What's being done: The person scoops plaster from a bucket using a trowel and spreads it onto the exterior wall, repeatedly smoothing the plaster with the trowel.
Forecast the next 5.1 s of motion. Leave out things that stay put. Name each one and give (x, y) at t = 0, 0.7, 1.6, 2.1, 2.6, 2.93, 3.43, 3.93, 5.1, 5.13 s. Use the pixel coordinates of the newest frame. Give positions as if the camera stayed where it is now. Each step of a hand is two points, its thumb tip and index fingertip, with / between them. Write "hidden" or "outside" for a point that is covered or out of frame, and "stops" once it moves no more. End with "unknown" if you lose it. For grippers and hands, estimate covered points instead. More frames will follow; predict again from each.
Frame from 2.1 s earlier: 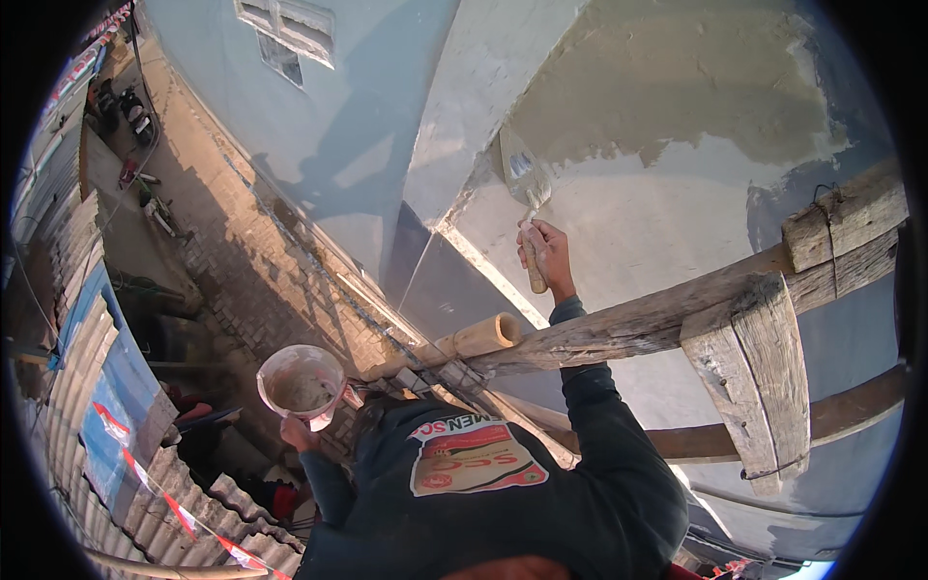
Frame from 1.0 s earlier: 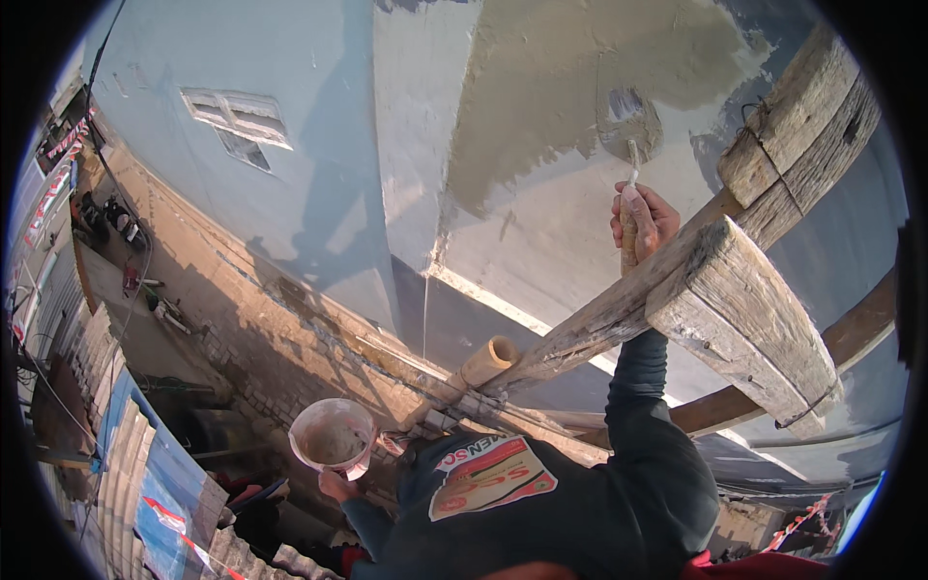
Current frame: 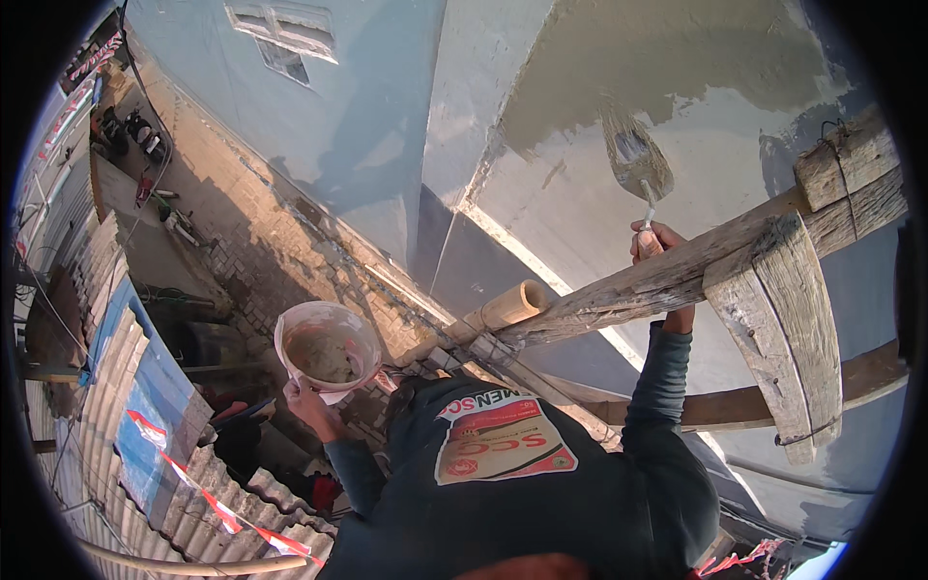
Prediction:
metal trowel with wooden handle: (644, 180) (628, 346) (453, 284) (440, 263) (460, 268) (423, 239) (385, 289) (465, 298) (666, 217) (664, 211)
pink plastic plaster bucket: (328, 349) (378, 294) (426, 286) (410, 271) (409, 268) (397, 279) (391, 273) (382, 253) (409, 281) (408, 282)
left hand: (298, 372)/(305, 373) (279, 296)/(297, 262) (388, 304)/(378, 262) (296, 277)/(324, 237) (310, 269)/(333, 228) (303, 269)/(330, 232) (280, 242)/(316, 215) (242, 252)/(281, 220) (285, 260)/(321, 239) (283, 263)/(321, 242)
right hand: (646, 233)/(637, 225) (630, 384)/(635, 377) (477, 349)/(485, 334) (488, 327)/(483, 280) (499, 329)/(496, 302) (476, 294)/(466, 260) (450, 318)/(434, 287) (519, 344)/(520, 316) (642, 310)/(661, 298) (639, 300)/(657, 287)

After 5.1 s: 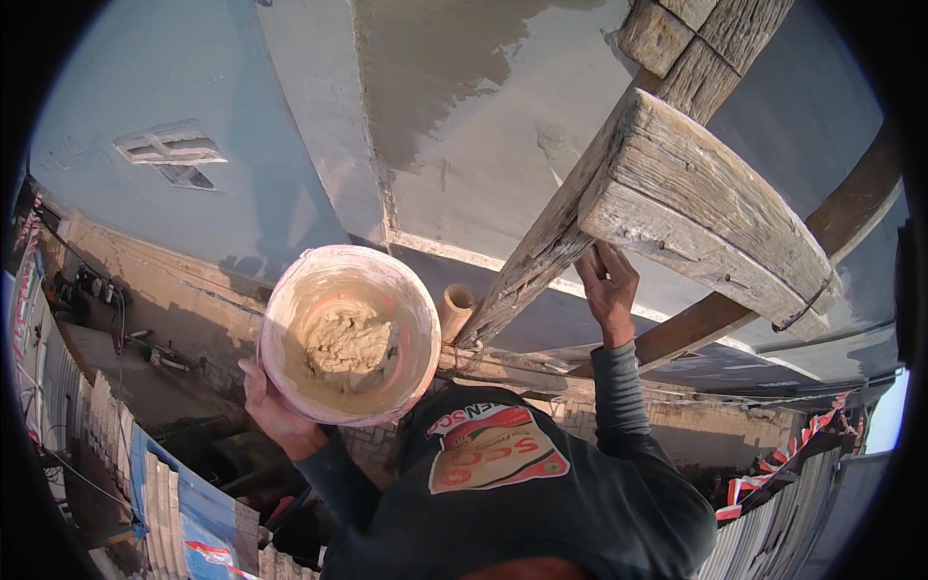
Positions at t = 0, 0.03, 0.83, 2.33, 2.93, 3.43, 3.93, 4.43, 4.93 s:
metal trowel with wooden handle: (560, 162) (556, 158) (591, 69) (472, 82) (440, 156) (591, 55) (432, 187) (428, 182) (434, 177)
pink plastic plaster bucket: (349, 336) (348, 337) (295, 412) (309, 414) (308, 412) (304, 417) (311, 425) (317, 435) (319, 435)
left hand: (239, 364)/(262, 334) (238, 367)/(263, 336) (224, 472)/(235, 440) (250, 461)/(259, 435) (250, 460)/(257, 435) (250, 466)/(255, 443) (259, 480)/(263, 455) (269, 487)/(272, 464) (272, 487)/(274, 465)
right hand: (578, 261)/(592, 240) (571, 253)/(584, 231) (586, 132)/(576, 129) (494, 126)/(490, 131) (459, 196)/(462, 196) (563, 122)/(567, 116) (450, 225)/(459, 221) (453, 211)/(464, 210) (453, 205)/(456, 213)

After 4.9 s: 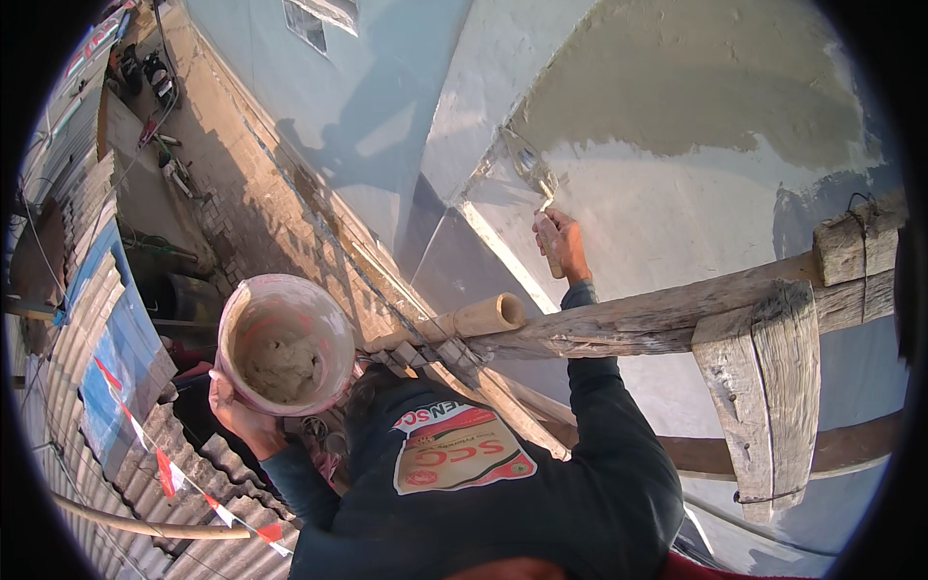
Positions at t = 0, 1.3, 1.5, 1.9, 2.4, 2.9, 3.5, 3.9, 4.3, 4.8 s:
metal trowel with wooden handle: (539, 180) (536, 194) (568, 176) (532, 195) (585, 177) (580, 185) (535, 190) (558, 195) (561, 174) (531, 205)
pink plastic plaster bucket: (286, 345) (280, 354) (282, 353) (285, 351) (287, 342) (289, 338) (291, 349) (300, 343) (307, 337) (307, 335)
left hand: (211, 369)/(224, 346) (213, 385)/(224, 362) (212, 383)/(223, 361) (216, 374)/(226, 353) (216, 365)/(227, 344) (219, 362)/(229, 339) (221, 372)/(231, 348) (225, 365)/(237, 343) (234, 356)/(246, 333) (237, 349)/(248, 325)
right hand: (540, 216)/(536, 223) (531, 225)/(535, 234) (560, 208)/(560, 221) (524, 226)/(528, 234) (567, 213)/(566, 225) (556, 231)/(562, 240) (529, 223)/(530, 233) (548, 232)/(546, 241) (551, 208)/(551, 222) (526, 237)/(531, 241)

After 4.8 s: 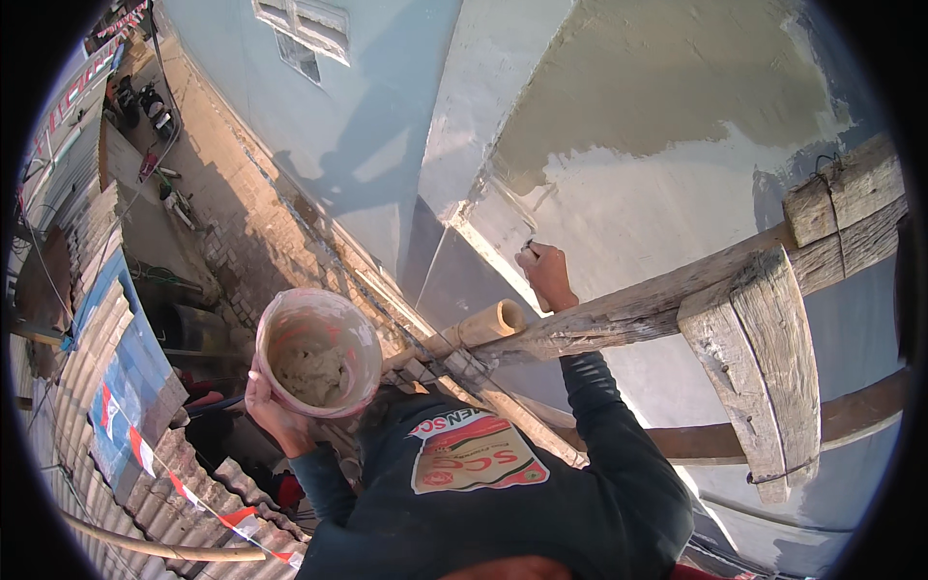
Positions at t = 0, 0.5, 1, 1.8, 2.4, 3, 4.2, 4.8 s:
metal trowel with wooden handle: (523, 217) (664, 140) (565, 93) outside (738, 24) (772, 45) (771, 72) (745, 66)
right hand: (521, 249)/(526, 252) (625, 180)/(617, 182) (533, 131)/(526, 121) (595, 20)/(577, 18) (717, 58)/(693, 43) (725, 49)/(698, 50) (764, 123)/(739, 85) (749, 123)/(722, 98)

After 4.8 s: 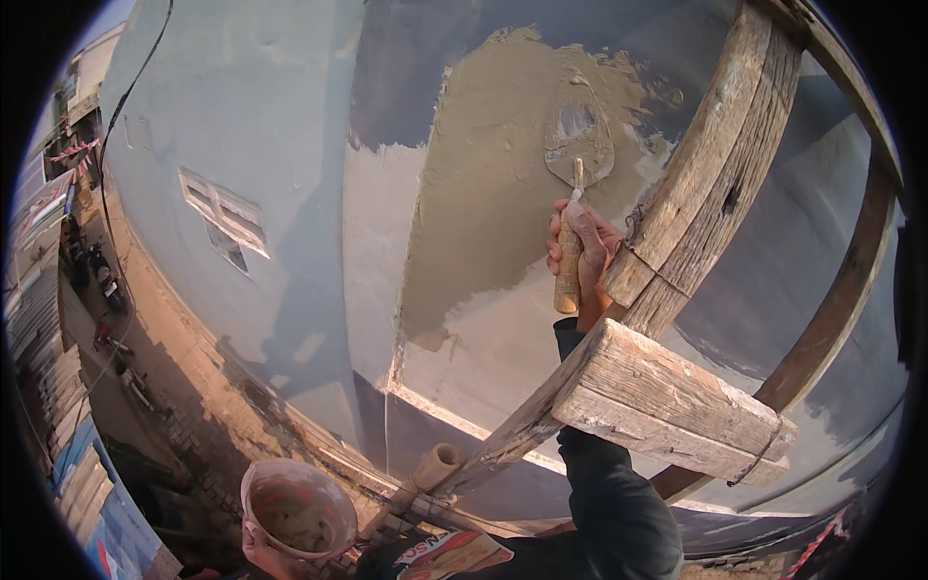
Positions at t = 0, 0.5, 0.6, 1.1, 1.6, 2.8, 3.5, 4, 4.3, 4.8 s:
metal trowel with wooden handle: (577, 165) (514, 253) (517, 261) (574, 278) (522, 397) (365, 484) (332, 476) (339, 450) (326, 439) (368, 475)
pink plastic plaster bucket: (299, 512) (305, 497) (304, 491) (306, 501) (314, 471) (287, 480) (301, 478) (304, 469) (305, 464) (313, 455)
left hand: (249, 515)/(254, 498) (255, 506)/(254, 489) (253, 502)/(253, 486) (258, 506)/(260, 492) (247, 471)/(250, 446) (226, 476)/(233, 457) (253, 483)/(261, 472) (256, 479)/(257, 461) (253, 475)/(254, 456) (232, 454)/(247, 434)
right hand: (593, 214)/(567, 205) (512, 297)/(502, 291) (508, 303)/(500, 300) (588, 341)/(557, 329) (545, 443)/(543, 449) (414, 523)/(404, 498) (380, 508)/(373, 495) (372, 492)/(373, 479) (370, 482)/(362, 458) (413, 500)/(405, 480)

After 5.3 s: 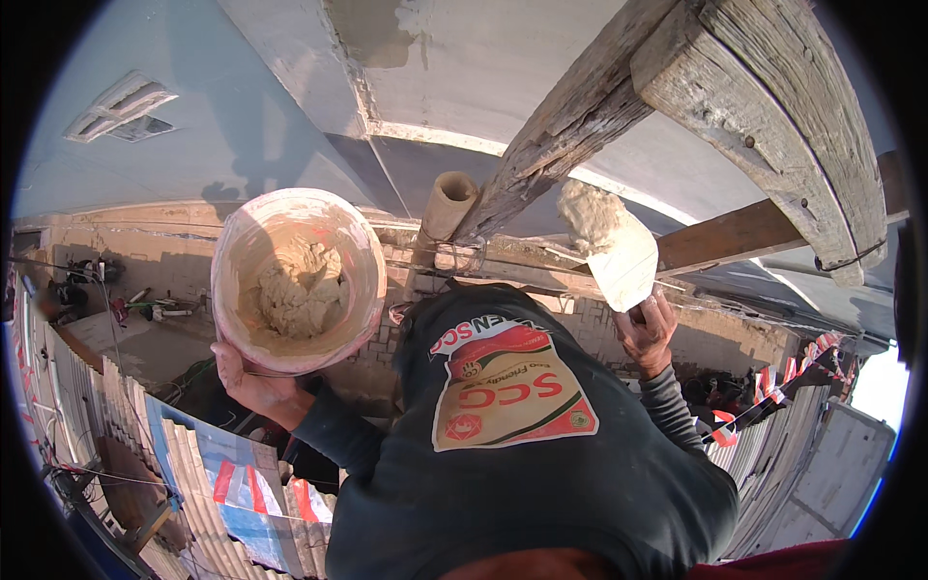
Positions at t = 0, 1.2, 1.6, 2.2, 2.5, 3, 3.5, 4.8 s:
metal trowel with wooden handle: (624, 270) (416, 123) (418, 90) (426, 127) (415, 100) (428, 57) (421, 123) (444, 83)
pink plastic plaster bucket: (299, 283) (319, 410) (342, 413) (352, 405) (363, 407) (368, 399) (380, 412) (379, 394)
left hand: (213, 347)/(225, 313) (306, 460)/(301, 452) (337, 455)/(337, 450) (360, 438)/(361, 435) (374, 437)/(373, 432) (389, 426)/(386, 424) (399, 427)/(399, 430) (400, 408)/(400, 413)
right hand: (615, 307)/(621, 294) (434, 146)/(440, 143) (437, 112)/(445, 116) (450, 142)/(457, 140) (433, 126)/(440, 122) (451, 82)/(458, 88) (443, 140)/(449, 138) (453, 117)/(454, 112)

